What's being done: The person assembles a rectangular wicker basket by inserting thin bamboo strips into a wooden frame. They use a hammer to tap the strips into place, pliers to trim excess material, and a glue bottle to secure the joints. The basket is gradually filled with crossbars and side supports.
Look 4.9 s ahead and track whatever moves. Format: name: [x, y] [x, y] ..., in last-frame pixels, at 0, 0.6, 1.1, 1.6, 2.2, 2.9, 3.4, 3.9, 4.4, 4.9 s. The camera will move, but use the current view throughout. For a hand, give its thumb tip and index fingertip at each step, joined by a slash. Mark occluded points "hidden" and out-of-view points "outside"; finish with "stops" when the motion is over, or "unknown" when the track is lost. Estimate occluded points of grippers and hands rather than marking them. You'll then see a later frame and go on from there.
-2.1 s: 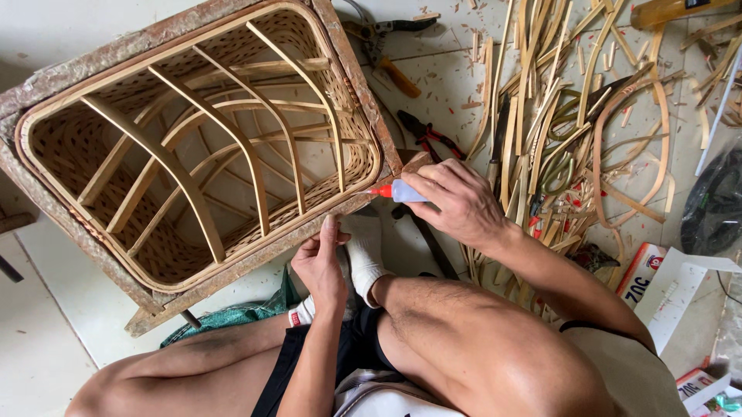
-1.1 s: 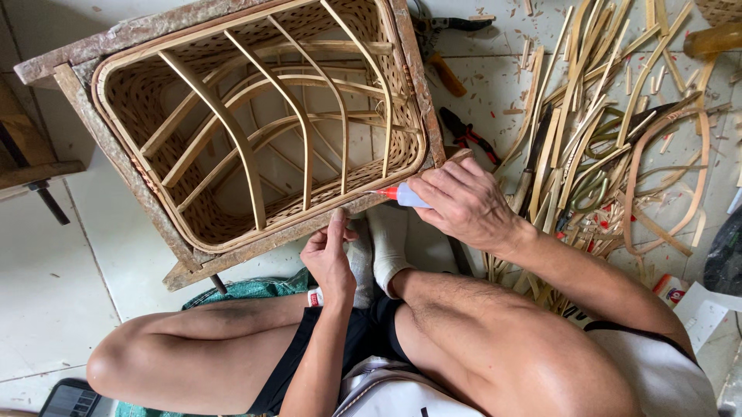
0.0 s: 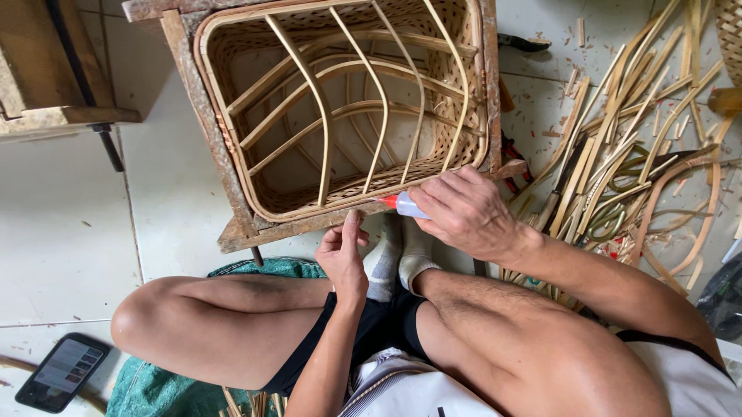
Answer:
glue bottle with red cap: [406, 205] [393, 205] [366, 204] [362, 206] [312, 157] [282, 126] [269, 97] [425, 186] [404, 204] [422, 202]
left hand: [352, 218]/[360, 223] [346, 218]/[355, 225] [333, 222]/[344, 228] [328, 222]/[340, 225] [309, 221]/[322, 229] [314, 221]/[325, 229] [313, 225]/[325, 233] [308, 242]/[277, 223] [302, 236]/[240, 207] [294, 239]/[229, 211]
right hand: [420, 218]/[414, 190] [404, 216]/[396, 191] [383, 215]/[373, 191] [381, 219]/[365, 193] [326, 148]/[305, 135] [286, 120]/[269, 108] [276, 81]/[255, 72] [423, 197]/[424, 168] [416, 219]/[408, 190] [436, 216]/[431, 192]

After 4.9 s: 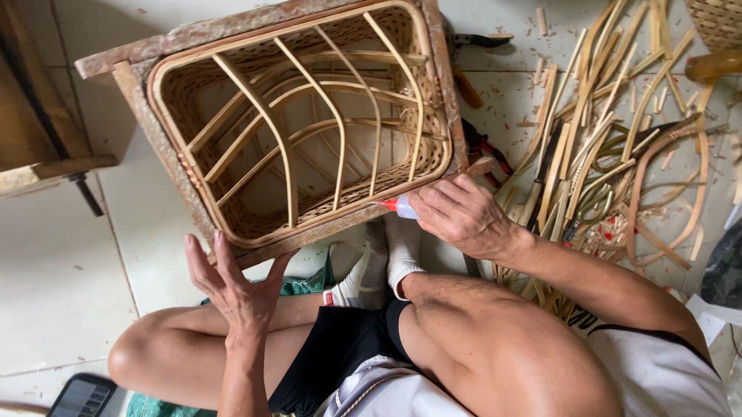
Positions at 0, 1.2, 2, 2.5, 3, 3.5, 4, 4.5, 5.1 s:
glue bottle with red cap: [406, 205] [467, 186] [438, 193] [429, 148] [434, 102] [427, 99] [423, 75] [380, 47] [536, 48]
left hand: [287, 254]/[217, 235] [216, 272]/[148, 254] [231, 279]/[153, 252] [236, 278]/[158, 253] [181, 267]/[151, 244] [173, 248]/[169, 232] [187, 248]/[179, 233] [195, 252]/[184, 237] outside
right hand: [421, 216]/[413, 194] [457, 202]/[468, 178] [440, 192]/[436, 202] [429, 146]/[426, 158] [426, 115]/[434, 113] [422, 100]/[430, 115] [413, 93]/[424, 69] [385, 57]/[384, 27] [522, 51]/[536, 38]

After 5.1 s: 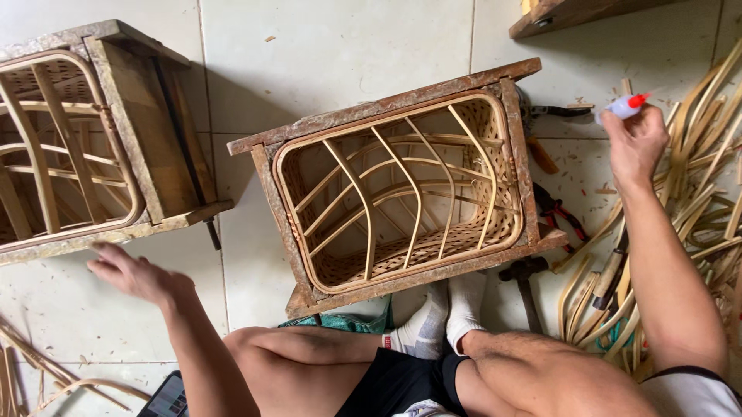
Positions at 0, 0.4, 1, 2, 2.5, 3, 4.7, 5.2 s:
wicker basket in wooden frame: [398, 191] [398, 191] [398, 191] [398, 191] [398, 191] [360, 204] [101, 231] [61, 210]
wicker basket in wooden frame: [64, 151] [62, 134] [56, 106] [47, 75] [98, 62] stops
wicker basket in wooden frame: [580, 14] [580, 14] [580, 14] [580, 14] [580, 14] [580, 14] outside [494, 20]
glue bottle with red cap: [621, 109] [658, 88] [313, 150] [263, 126] [576, 91] [598, 169] [621, 161] [621, 161]
left hand: [98, 244]/[87, 259] [83, 192]/[56, 224] [35, 123]/[17, 188] [7, 102]/[39, 103] [35, 102]/[80, 119] [237, 251]/[242, 245] [205, 272]/[202, 271] [135, 244]/[102, 257]
right hand: [605, 111]/[623, 99] [642, 93]/[664, 77] [353, 143]/[341, 136] [312, 148]/[309, 136] [554, 107]/[580, 85] [564, 161]/[586, 156] outside [398, 121]/[413, 103]

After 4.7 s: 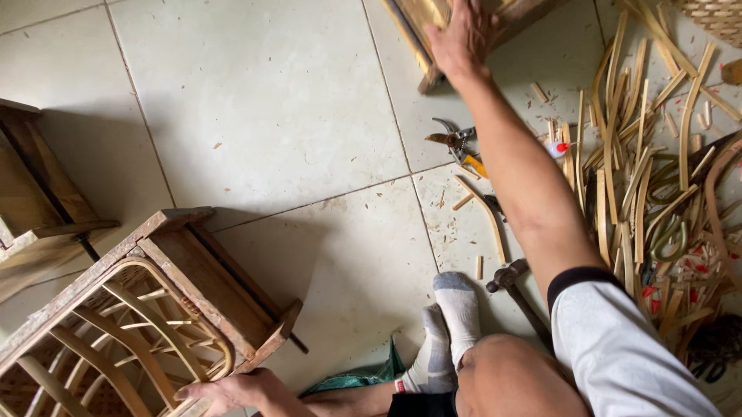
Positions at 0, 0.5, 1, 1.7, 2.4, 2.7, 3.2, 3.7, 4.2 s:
wicker basket in wooden frame: [110, 353] [73, 347] [164, 317] stops
wicker basket in wooden frame: [470, 25] [394, 72] [359, 149] [373, 201] [370, 208] [381, 210] [398, 200] [403, 195] [391, 199]
dark hammer: [522, 301] [522, 301] [522, 301] [509, 282] [545, 290] [485, 311] [383, 323] [355, 276] [318, 205]
left hand: [220, 361]/[219, 360] [146, 355]/[119, 377] [335, 270]/[304, 231] [382, 324]/[361, 301] [329, 313]/[305, 285] [340, 306]/[314, 282] [320, 314]/[334, 283] [358, 297]/[345, 280] [353, 287]/[333, 267]
right hand: [429, 25]/outside [356, 169]/[364, 151] [388, 262]/[397, 226] [482, 301]/[495, 270] [547, 314]/[547, 310] [496, 316]/[488, 288] [413, 316]/[392, 287] [387, 268]/[368, 241] [342, 207]/[339, 199]

